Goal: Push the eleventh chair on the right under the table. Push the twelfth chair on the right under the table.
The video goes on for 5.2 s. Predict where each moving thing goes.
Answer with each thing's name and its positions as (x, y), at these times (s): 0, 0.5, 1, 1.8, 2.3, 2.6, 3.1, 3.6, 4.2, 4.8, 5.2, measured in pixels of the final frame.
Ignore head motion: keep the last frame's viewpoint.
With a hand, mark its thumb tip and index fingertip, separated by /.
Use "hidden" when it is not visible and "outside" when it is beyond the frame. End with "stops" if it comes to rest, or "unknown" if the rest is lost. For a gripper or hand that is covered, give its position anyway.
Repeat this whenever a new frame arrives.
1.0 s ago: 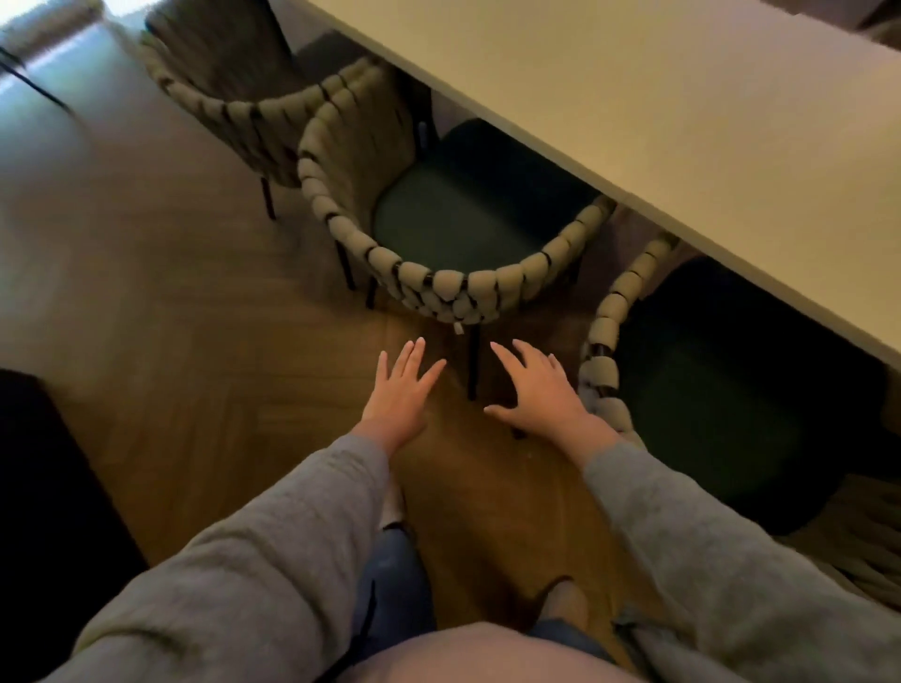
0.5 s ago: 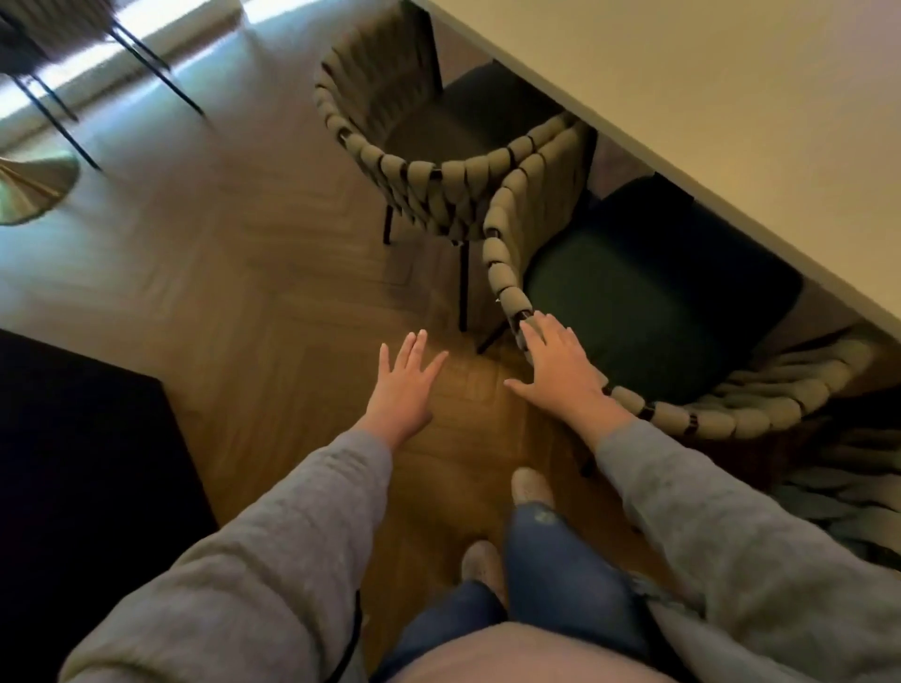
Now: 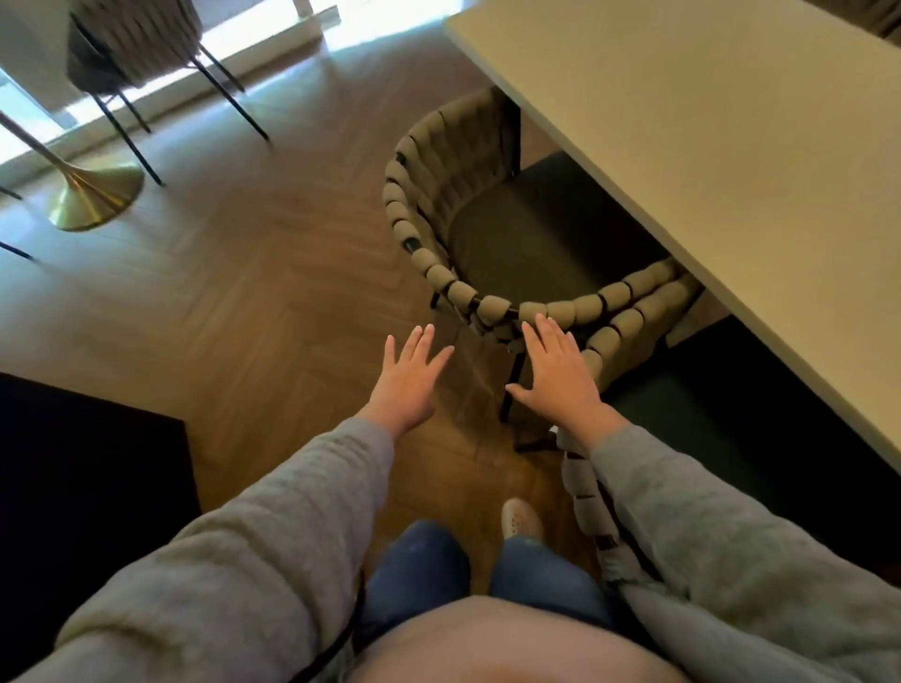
woven chair with olive-gray seat: (535, 239) (535, 239) (515, 237) (497, 242) (476, 241) (483, 226) (489, 211) stops
left hand: (426, 394)/(450, 339) (393, 258)/(427, 222) (386, 221)/(421, 214) (380, 221)/(391, 228) (353, 226)/(368, 234) (366, 205)/(381, 214) (376, 179)/(391, 190) (371, 180)/(388, 191) (377, 177)/(391, 186) (376, 181)/(395, 189) (369, 184)/(391, 191)
right hand: (505, 382)/(527, 317) (436, 305)/(473, 267) (437, 290)/(457, 276) (428, 294)/(435, 284) (407, 293)/(411, 286) (417, 271)/(422, 263) (423, 244)/(426, 239) (417, 243)/(420, 239) (422, 237)/(426, 230) (422, 241)/(428, 233) (419, 245)/(429, 233)

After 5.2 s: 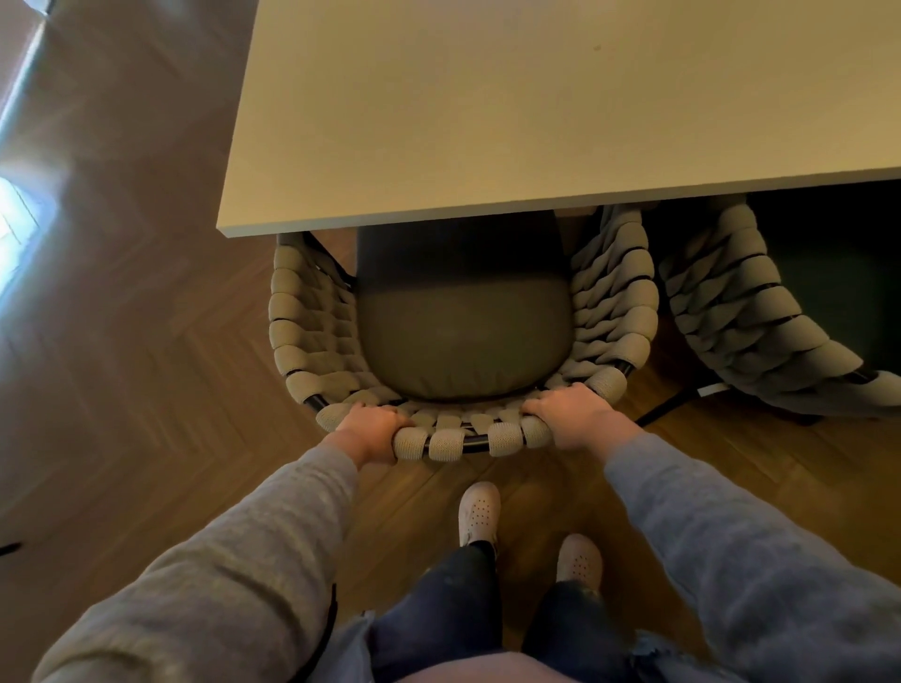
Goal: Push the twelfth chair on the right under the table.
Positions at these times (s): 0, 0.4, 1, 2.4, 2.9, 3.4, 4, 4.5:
woven chair with dark green seat: (809, 296) (809, 296) (809, 296) (817, 305) (813, 331) (802, 301) (794, 298) (793, 300)
left hand: (397, 453)/(414, 426) (485, 462)/(464, 416) outside outside outside outside outside/(899, 393) outside
right hand: (549, 433)/(521, 411) (583, 446)/(566, 384) outside outside outside outside outside outside

